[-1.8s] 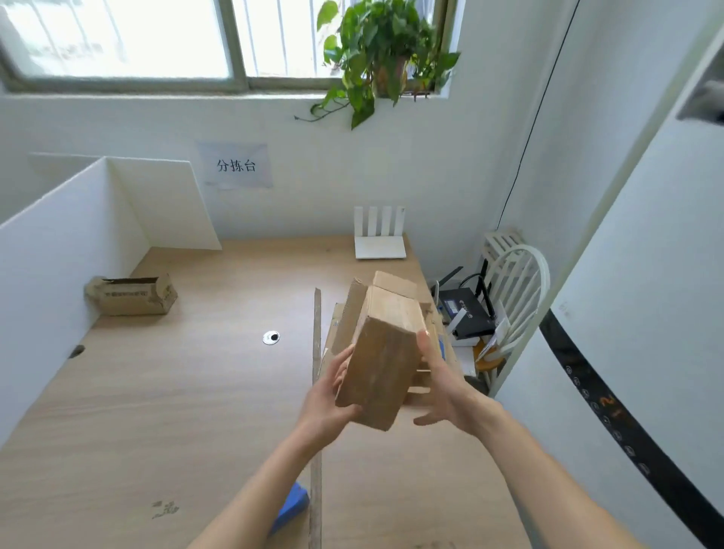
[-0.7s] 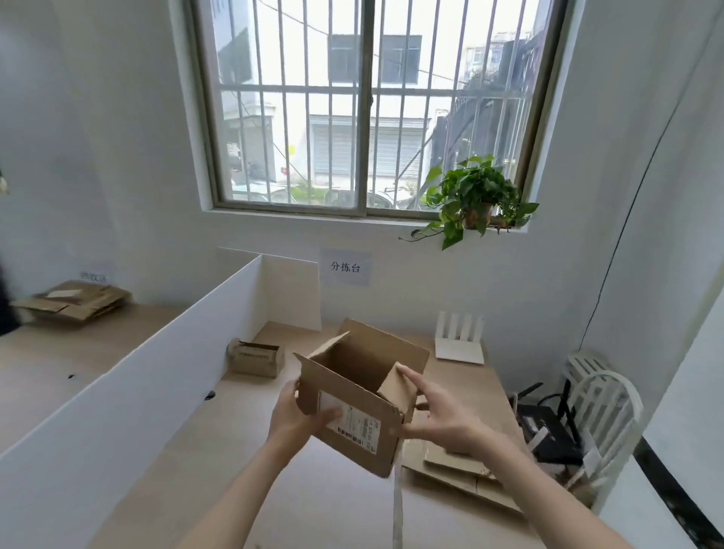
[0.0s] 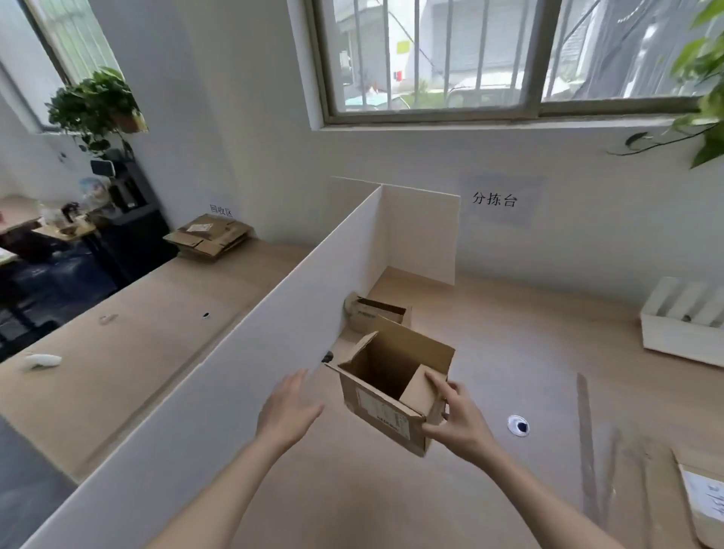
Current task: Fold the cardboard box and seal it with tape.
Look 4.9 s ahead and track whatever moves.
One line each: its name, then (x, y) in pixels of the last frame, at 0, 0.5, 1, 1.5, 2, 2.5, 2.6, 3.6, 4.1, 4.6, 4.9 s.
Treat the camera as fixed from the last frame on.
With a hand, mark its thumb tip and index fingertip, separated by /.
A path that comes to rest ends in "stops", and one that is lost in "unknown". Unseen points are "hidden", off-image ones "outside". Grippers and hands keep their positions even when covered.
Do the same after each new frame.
larger cardboard box with white label: (391, 383) (375, 365) (370, 338) (371, 326) (365, 322) stops
small cardboard box with handwritten label: (704, 498) (704, 498) (704, 498) (704, 498) (704, 498) (704, 498) (704, 498) (682, 511) outside outside outside
left hand: (321, 395)/(305, 361) (344, 352)/(343, 331) (355, 338)/(352, 318) (378, 328)/(374, 301) (537, 404)/(511, 337) outside outside outside/(704, 449) outside outside outside
right hand: (419, 427)/(421, 373) (384, 372)/(385, 338) (387, 342)/(389, 311) (413, 334)/(414, 303) (604, 433)/(615, 362) outside outside outside outside outside outside

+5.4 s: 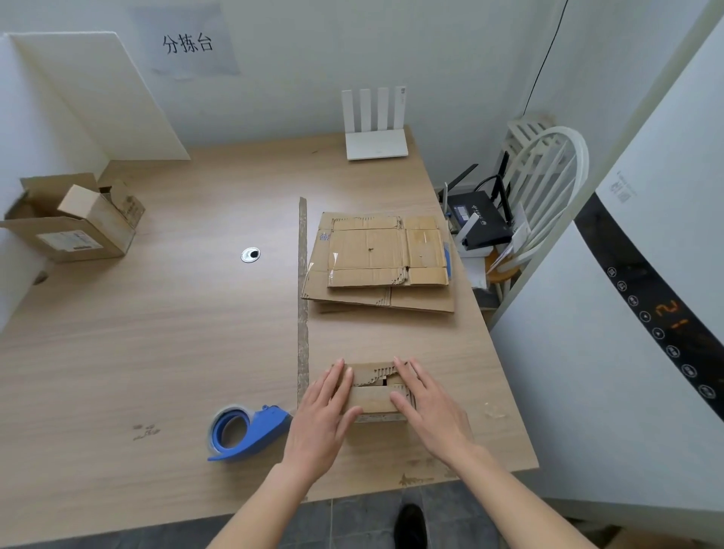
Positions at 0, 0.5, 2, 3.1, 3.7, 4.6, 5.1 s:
small cardboard box with handwritten label: (378, 392) (372, 388) (375, 388) (361, 404) (357, 403) (377, 412) (377, 412)
blue tape dispenser: (247, 432) (247, 432) (247, 432) (247, 432) (247, 427) (352, 400) (353, 403)
left hand: (359, 405)/(347, 366) (366, 403)/(336, 353) (348, 413)/(333, 374) (342, 423)/(332, 378) (276, 429)/(254, 401) (379, 391)/(368, 381) (380, 396)/(370, 382)
right hand: (389, 391)/(395, 354) (390, 386)/(403, 348) (399, 419)/(396, 406) (383, 409)/(392, 376) (380, 407)/(391, 376) (409, 405)/(391, 386) (398, 398)/(396, 412)

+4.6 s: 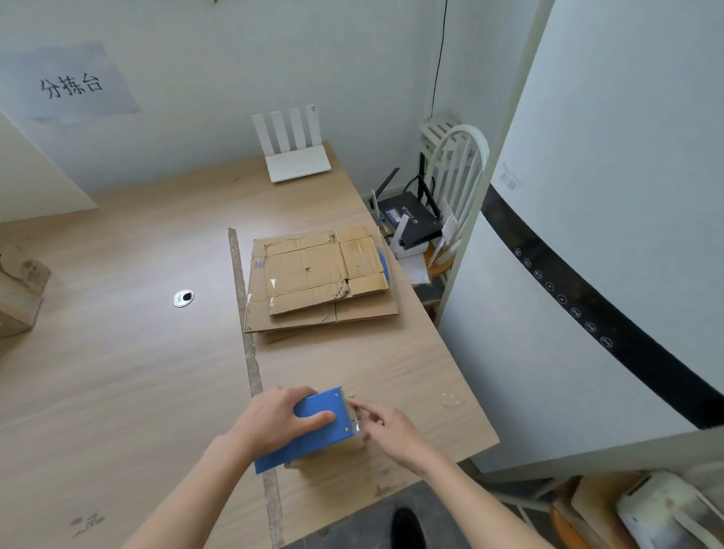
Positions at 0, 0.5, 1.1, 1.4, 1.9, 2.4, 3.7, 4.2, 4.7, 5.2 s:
small cardboard box with handwritten label: (339, 445) (339, 445) (339, 445) (339, 445) (339, 445) (313, 428) (294, 437) (297, 446) (323, 442) (323, 442)
blue tape dispenser: (305, 429) (306, 432) (264, 459) (262, 458) (260, 464) (256, 463) (202, 460) (181, 420) (271, 413) (264, 428)
left hand: (332, 413)/(322, 403) (333, 417)/(323, 404) (289, 438)/(272, 449) (285, 433)/(265, 450) (275, 438)/(277, 437) (278, 436)/(281, 431) (242, 439)/(244, 427) (221, 393)/(228, 381) (304, 391)/(306, 377) (292, 409)/(293, 397)
right hand: (367, 417)/(346, 402) (355, 413)/(355, 427) (376, 419)/(374, 431) (376, 413)/(372, 424) (368, 409)/(368, 420) (347, 410)/(346, 378) (317, 457)/(311, 386) (322, 433)/(317, 397) (340, 368)/(320, 393) (334, 398)/(335, 423)

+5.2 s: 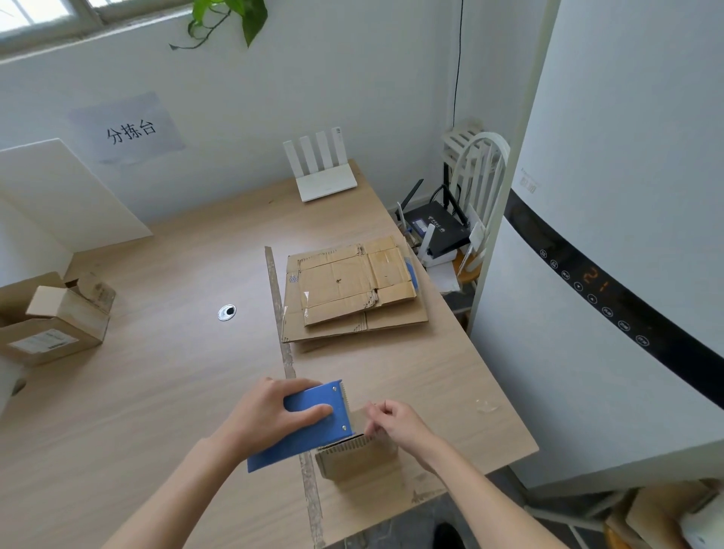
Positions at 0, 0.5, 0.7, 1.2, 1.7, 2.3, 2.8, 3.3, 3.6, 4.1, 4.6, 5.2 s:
small cardboard box with handwritten label: (356, 452) (356, 452) (356, 452) (356, 452) (356, 452) (356, 452) (361, 432) (361, 431) (359, 430) (354, 433) (356, 433) (347, 438)
blue tape dispenser: (302, 424) (299, 456) (298, 453) (301, 440) (305, 444) (309, 438) (306, 440) stops
left hand: (327, 409)/(328, 399) (323, 428)/(315, 437) (322, 425)/(315, 431) (327, 413)/(322, 417) (333, 422)/(322, 421) (337, 419)/(323, 413) (332, 419)/(322, 416) (327, 421)/(317, 419) stops
right hand: (366, 402)/(369, 426) (370, 407)/(379, 415) (369, 402)/(376, 412) (377, 399)/(381, 412) (383, 412)/(385, 419) (389, 417)/(391, 417) (389, 421)/(394, 422) (386, 415)/(398, 410) (387, 398)/(389, 385) (365, 415)/(371, 390) (368, 416)/(377, 396) (349, 418)/(351, 389)

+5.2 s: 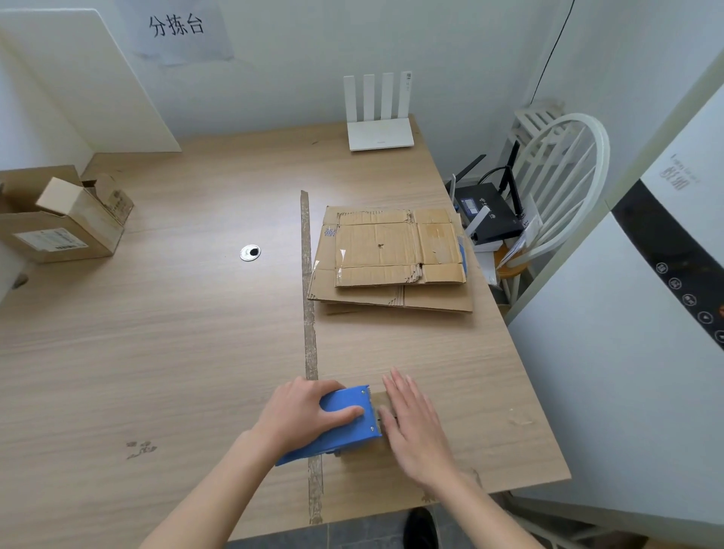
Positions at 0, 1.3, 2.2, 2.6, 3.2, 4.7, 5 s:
small cardboard box with handwritten label: (379, 426) (354, 429) (352, 429) (352, 423) (351, 416) (349, 405) (349, 405)
blue tape dispenser: (333, 423) (260, 455) (253, 421) (248, 431) (248, 431) (280, 440) (264, 452)
left hand: (360, 407)/(349, 393) (287, 437)/(286, 424) (271, 442)/(260, 399) (341, 423)/(317, 394) (340, 400)/(344, 380) (303, 432)/(310, 385) (297, 431)/(298, 403)
right hand: (381, 402)/(385, 369) (373, 408)/(377, 375) (372, 409)/(377, 377) (370, 407)/(378, 377) (351, 457)/(346, 412) (335, 410)/(332, 409) (400, 423)/(398, 422)

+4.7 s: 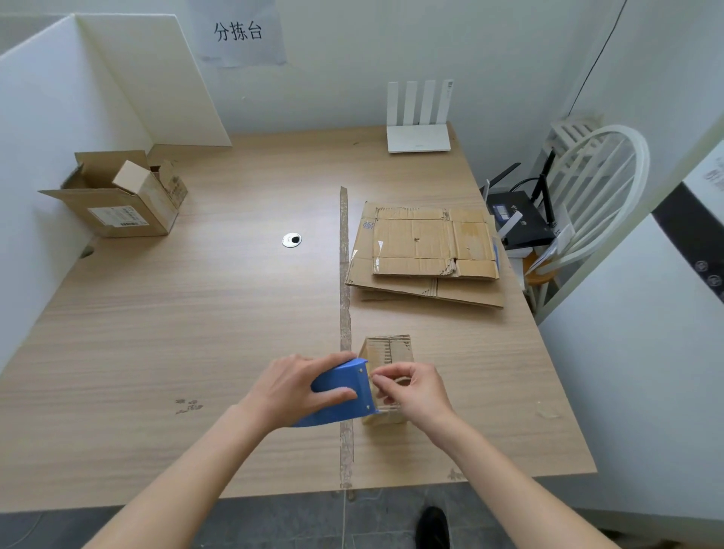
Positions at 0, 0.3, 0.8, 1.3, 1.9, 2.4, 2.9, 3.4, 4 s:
blue tape dispenser: (330, 394) (312, 406) (319, 412) (321, 408) (298, 424) (309, 412) (297, 406) (296, 414) (296, 414)
left hand: (351, 388)/(356, 352) (342, 391)/(342, 370) (347, 394)/(342, 376) (349, 393)/(339, 374) (328, 406)/(325, 384) (349, 393)/(330, 394) (317, 414)/(312, 379) (389, 414)/(384, 389) (388, 417)/(380, 396)
right hand: (377, 378)/(374, 376) (434, 398)/(433, 396) (422, 401)/(420, 398) (381, 379)/(409, 348) (361, 393)/(396, 351) (364, 394)/(402, 355) (360, 410)/(410, 357) (408, 406)/(397, 382) (412, 407)/(402, 379)

